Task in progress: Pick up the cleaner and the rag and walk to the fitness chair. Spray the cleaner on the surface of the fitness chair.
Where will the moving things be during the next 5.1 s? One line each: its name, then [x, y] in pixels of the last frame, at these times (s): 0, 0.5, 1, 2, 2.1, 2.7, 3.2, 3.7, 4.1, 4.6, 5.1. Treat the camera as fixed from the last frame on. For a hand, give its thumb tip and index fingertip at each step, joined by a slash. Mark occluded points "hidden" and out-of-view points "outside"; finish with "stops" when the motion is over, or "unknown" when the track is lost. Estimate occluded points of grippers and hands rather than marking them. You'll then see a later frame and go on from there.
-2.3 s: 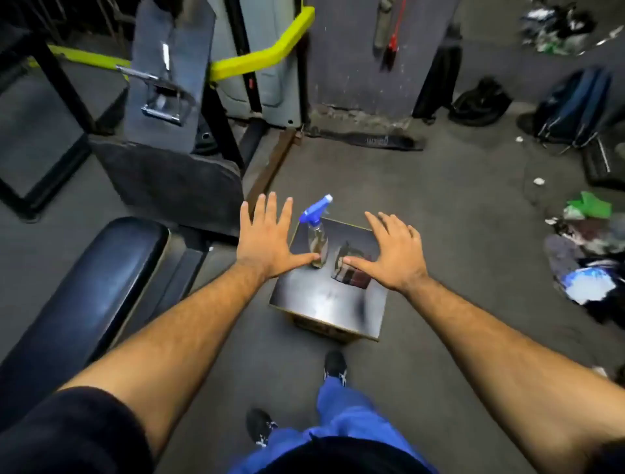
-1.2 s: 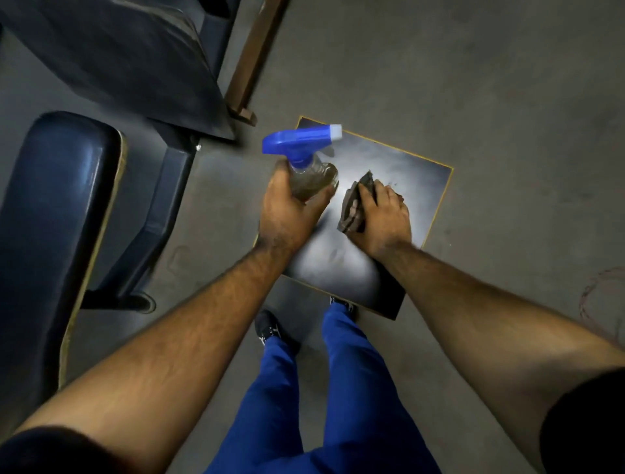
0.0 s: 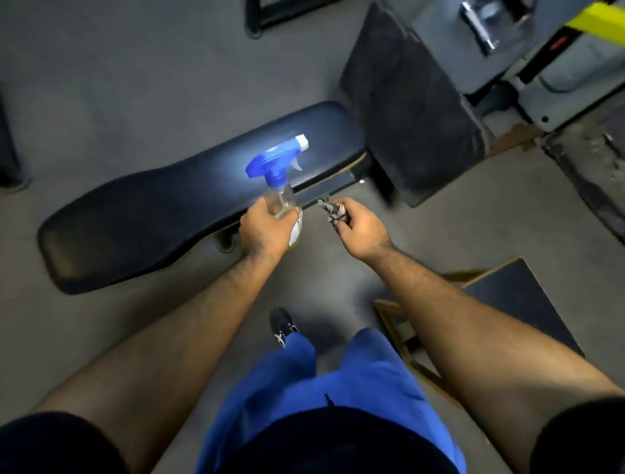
clear spray bottle with blue nozzle: [280, 195] [188, 158] [195, 160] [179, 140] [173, 137] [122, 193] [97, 219] [106, 219] [137, 206] [178, 201] [217, 202]
plaid rag: [334, 210] [243, 165] [241, 165] [251, 162] stops
left hand: [297, 206]/[284, 209] [199, 160]/[196, 160] [202, 154]/[196, 159] [162, 175]/[147, 167] [156, 176]/[141, 168] [94, 222]/[75, 218] [80, 237]/[62, 243] [81, 237]/[60, 243] [116, 221]/[93, 225] [159, 208]/[142, 207] [186, 197]/[170, 193]
right hand: [336, 222]/[333, 209] [249, 164]/[239, 155] [236, 180]/[230, 164] [164, 145]/[166, 121] [161, 145]/[159, 124] [68, 191]/[82, 182] [35, 226]/[47, 221] [48, 225]/[56, 218] [85, 204]/[92, 200] [134, 189]/[139, 185] [171, 181]/[180, 176]

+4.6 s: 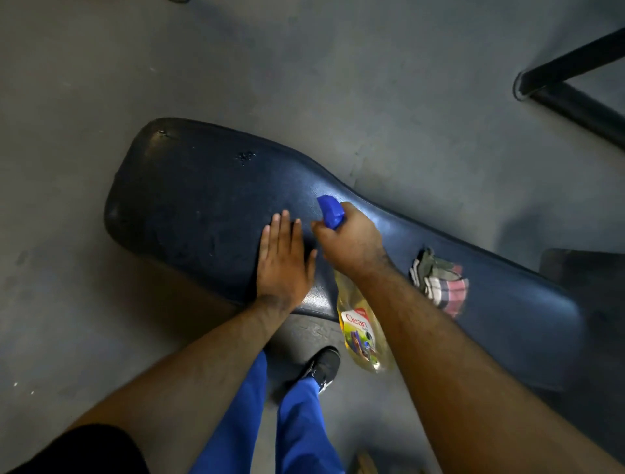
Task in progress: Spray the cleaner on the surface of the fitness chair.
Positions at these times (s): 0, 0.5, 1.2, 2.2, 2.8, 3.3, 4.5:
clear spray bottle with blue nozzle: [350, 290] [387, 332] [398, 392] [309, 373] [261, 304] [214, 267] [244, 348]
left hand: [310, 249]/[290, 221] [352, 271]/[335, 237] [353, 273]/[338, 242] [240, 258]/[216, 231] [185, 223]/[157, 196] [148, 216]/[125, 191] [202, 257]/[189, 218]
right hand: [317, 222]/[330, 227] [367, 256]/[379, 255] [378, 319]/[389, 316] [280, 303]/[295, 307] [210, 231]/[233, 243] [138, 199]/[160, 201] [207, 282]/[218, 280]

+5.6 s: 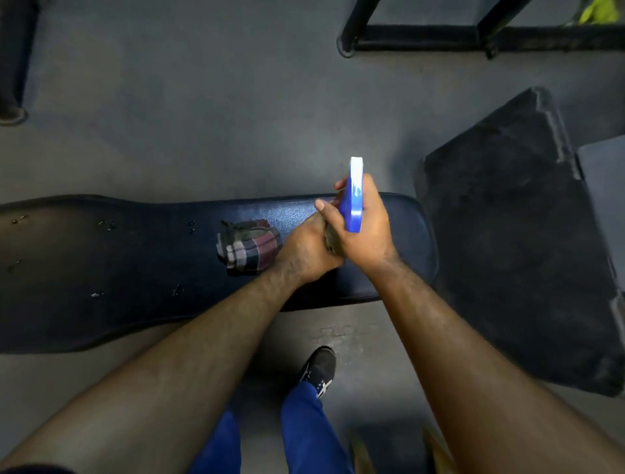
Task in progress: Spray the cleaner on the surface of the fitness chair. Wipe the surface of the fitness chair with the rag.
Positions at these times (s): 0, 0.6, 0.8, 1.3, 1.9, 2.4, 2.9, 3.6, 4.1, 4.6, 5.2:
clear spray bottle with blue nozzle: [342, 217] [344, 232] stops
plaid rag: [249, 246] [249, 246] [249, 246] [238, 236] [194, 248] [216, 211] [200, 256] [192, 268] [130, 301] [160, 243] [130, 204]
left hand: [347, 252]/[349, 215] [324, 273]/[303, 232] [297, 286]/[281, 253] [180, 246]/[173, 231] [142, 246]/[140, 226] [145, 257]/[139, 235] [142, 257]/[139, 236] [99, 273]/[105, 248] [63, 279]/[66, 255] [55, 275]/[44, 247] [55, 274]/[47, 249]
right hand: [320, 202]/[340, 191] [334, 255]/[371, 229] [319, 276]/[336, 278] [223, 249]/[234, 229] [181, 267]/[177, 243] [191, 224]/[202, 202] [190, 266]/[188, 240] [168, 281]/[179, 253] [107, 320]/[107, 292] [133, 257]/[150, 231] [102, 214]/[114, 192]

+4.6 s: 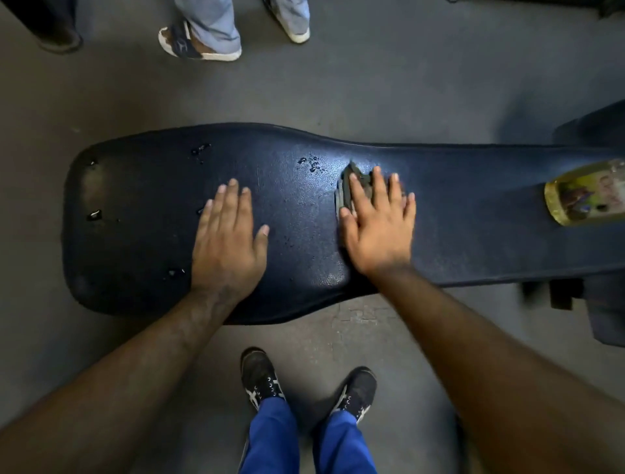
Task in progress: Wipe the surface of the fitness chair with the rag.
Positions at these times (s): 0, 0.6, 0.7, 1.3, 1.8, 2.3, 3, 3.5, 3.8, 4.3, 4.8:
plaid rag: [365, 193] [324, 141] [277, 168] [293, 244] [306, 238] [265, 229] [251, 147] [222, 131] [231, 163] [180, 271] [180, 210]
left hand: [261, 225]/[240, 188] [258, 224]/[239, 191] [256, 223]/[239, 192] [249, 224]/[237, 194] [194, 228]/[193, 199] [154, 237]/[145, 201] [153, 234]/[135, 199] [150, 232]/[134, 199] [140, 232]/[127, 200] [98, 248]/[85, 207] [93, 241]/[75, 209]
right hand: [350, 208]/[360, 176] [305, 149]/[308, 124] [270, 180]/[258, 151] [289, 259]/[276, 231] [283, 251]/[299, 217] [251, 244]/[261, 206] [223, 159]/[241, 128] [203, 137]/[207, 112] [209, 174]/[222, 144] [175, 294]/[173, 253] [146, 229]/[163, 189]

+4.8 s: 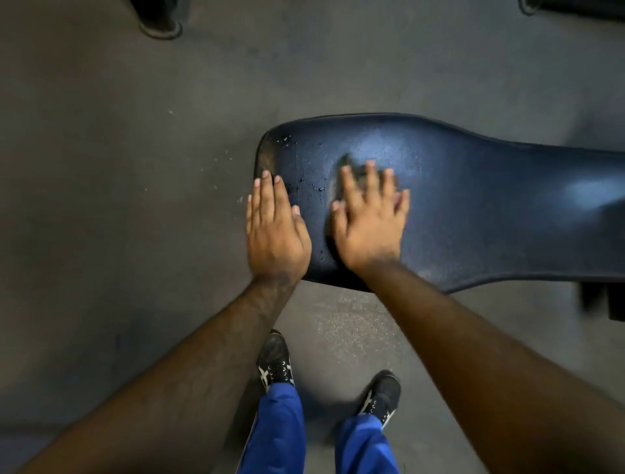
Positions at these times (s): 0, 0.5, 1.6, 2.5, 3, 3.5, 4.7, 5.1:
plaid rag: [361, 188] [329, 129] [287, 162] [338, 197] [365, 150] [345, 154] [394, 247] [448, 205]
left hand: [292, 209]/[273, 179] [289, 208]/[270, 181] [250, 261]/[230, 240] [274, 239]/[258, 215] [313, 210]/[283, 182] [311, 209]/[282, 182] [358, 204]/[349, 172] [385, 194]/[373, 165]
right hand: [337, 202]/[346, 167] [320, 140]/[317, 117] [284, 179]/[268, 158] [326, 221]/[327, 184] [358, 166]/[355, 135] [343, 162]/[327, 134] [392, 268]/[379, 232] [438, 220]/[440, 189]

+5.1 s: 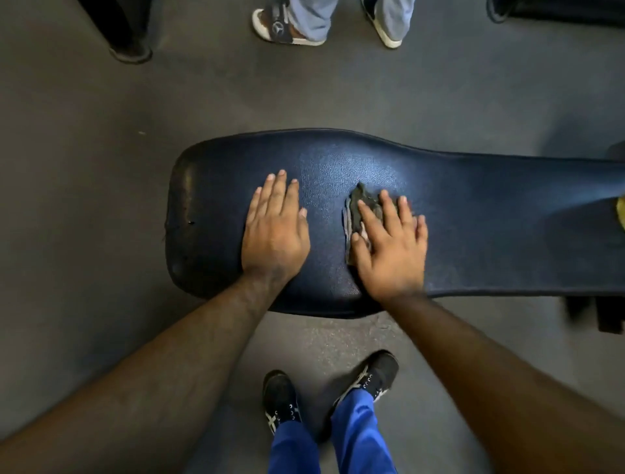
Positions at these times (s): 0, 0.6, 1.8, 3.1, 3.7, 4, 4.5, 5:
plaid rag: [369, 220] [358, 135] [435, 225] [462, 184] [482, 257] [499, 262] [505, 197] [532, 202]
left hand: [299, 211]/[288, 181] [309, 211]/[287, 177] [382, 209]/[377, 183] [412, 210]/[398, 184] [454, 231]/[445, 205] [457, 230]/[443, 202] [455, 228]/[441, 200] [485, 238]/[461, 212]
right hand: [357, 236]/[362, 204] [349, 142]/[346, 123] [427, 234]/[431, 205] [460, 200]/[451, 171] [481, 280]/[471, 245] [488, 286]/[487, 251] [489, 216]/[490, 186] [531, 209]/[523, 183]

